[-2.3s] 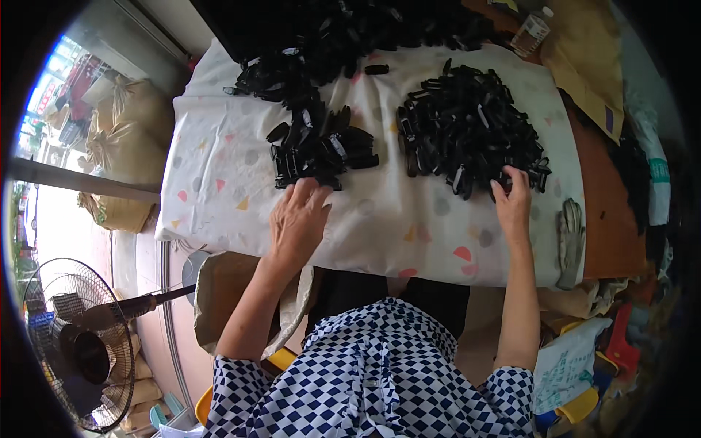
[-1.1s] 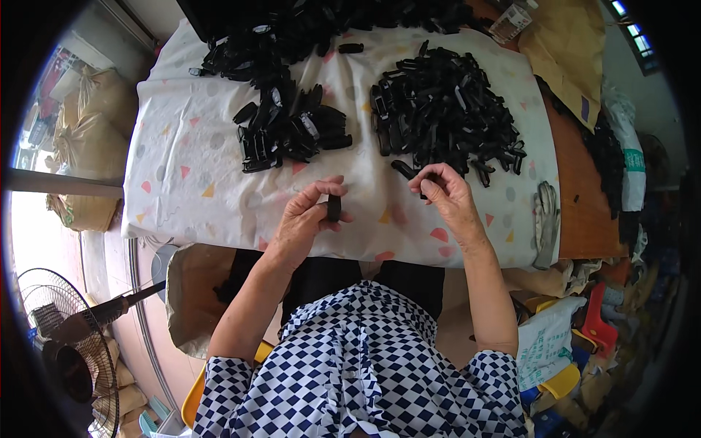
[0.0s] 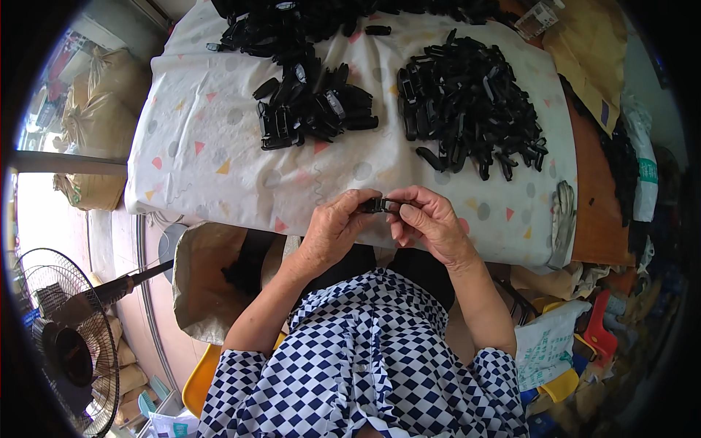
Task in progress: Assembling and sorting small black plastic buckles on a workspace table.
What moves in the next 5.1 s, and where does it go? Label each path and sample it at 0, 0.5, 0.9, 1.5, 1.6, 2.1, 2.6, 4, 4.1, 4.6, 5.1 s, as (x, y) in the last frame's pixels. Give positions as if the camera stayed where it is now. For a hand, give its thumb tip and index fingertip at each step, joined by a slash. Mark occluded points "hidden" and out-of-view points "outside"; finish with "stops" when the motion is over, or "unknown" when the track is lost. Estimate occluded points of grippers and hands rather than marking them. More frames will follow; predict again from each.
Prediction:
black plastic buckle body: (370, 205) (383, 222) (397, 224) (374, 211) (365, 205) hidden hidden hidden hidden hidden hidden
black plastic buckle insert: (394, 206) (397, 222) (408, 225) (378, 213) (370, 207) hidden hidden hidden hidden hidden hidden
black plastic buckle body: (361, 123) (361, 123) (361, 123) (361, 123) (361, 123) (363, 112) (392, 145) (373, 217) (370, 211) (327, 218) hidden
black plastic buckle insert: (430, 159) (430, 159) (430, 159) (430, 159) (430, 159) (428, 155) (462, 174) (386, 217) (382, 212) (333, 220) hidden
left hand: (368, 215)/(375, 194) (381, 233)/(387, 213) (403, 235)/(404, 214) (379, 214)/(395, 209) (367, 202)/(383, 200) (357, 132)/(364, 123) (389, 154)/(391, 140) (373, 228)/(374, 210) (373, 226)/(372, 208) (331, 225)/(344, 214) (251, 226)/(240, 209)
right hand: (403, 206)/(389, 197) (401, 220)/(399, 218) (414, 221)/(405, 223) (387, 216)/(365, 225) (379, 219)/(365, 218) (432, 162)/(436, 155) (466, 183)/(465, 165) (390, 214)/(392, 218) (387, 211)/(381, 214) (342, 227)/(323, 236) (443, 161)/(458, 144)

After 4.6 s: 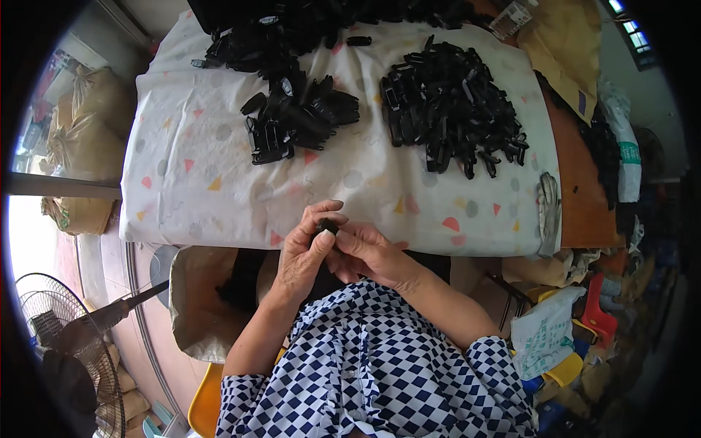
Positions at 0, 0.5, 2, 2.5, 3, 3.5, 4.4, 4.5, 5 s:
black plastic buckle body: hidden hidden (349, 205) (343, 220) (354, 239) (389, 231) hidden hidden hidden
black plastic buckle insert: hidden hidden (370, 204) (365, 215) (370, 237) (398, 234) hidden hidden hidden
left hand: (331, 233)/(342, 223) (249, 240)/(237, 223) (346, 216)/(349, 195) (337, 230)/(341, 208) (348, 248)/(352, 229) (391, 246)/(389, 226) (287, 163)/(297, 143) (288, 158)/(295, 143) (335, 185)/(324, 169)
right hand: (342, 235)/(323, 245) (432, 166)/(446, 148) (371, 204)/(366, 214) (358, 219)/(361, 228) (366, 239)/(377, 251) (405, 230)/(382, 236) (451, 163)/(464, 170) (447, 162)/(460, 165) (444, 176)/(448, 170)

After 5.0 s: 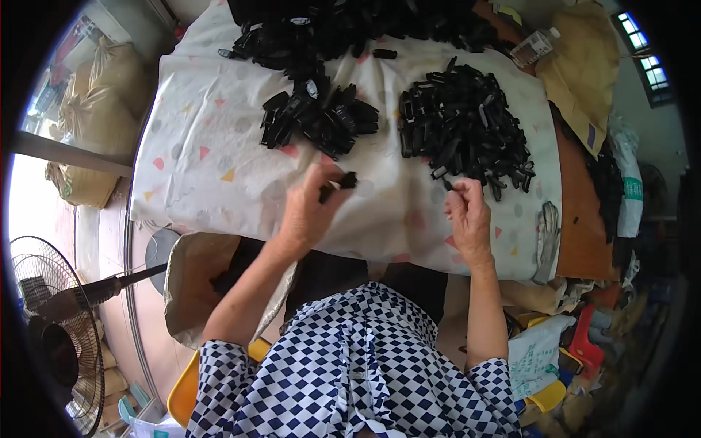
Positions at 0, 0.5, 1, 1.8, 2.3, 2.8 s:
black plastic buckle body: (341, 184) (367, 216) (379, 229) (311, 264) hidden hidden
black plastic buckle insert: (449, 186) (399, 214) (392, 229) (319, 269) hidden hidden
left hand: (343, 191)/(334, 175) (373, 226)/(372, 207) (376, 240)/(380, 222) (315, 273)/(321, 256) (239, 282)/(229, 273) (268, 146)/(260, 129)
right hand: (449, 193)/(453, 188) (394, 221)/(396, 211) (392, 232)/(390, 229) (327, 268)/(302, 271) (376, 241)/(375, 208) (440, 177)/(442, 164)

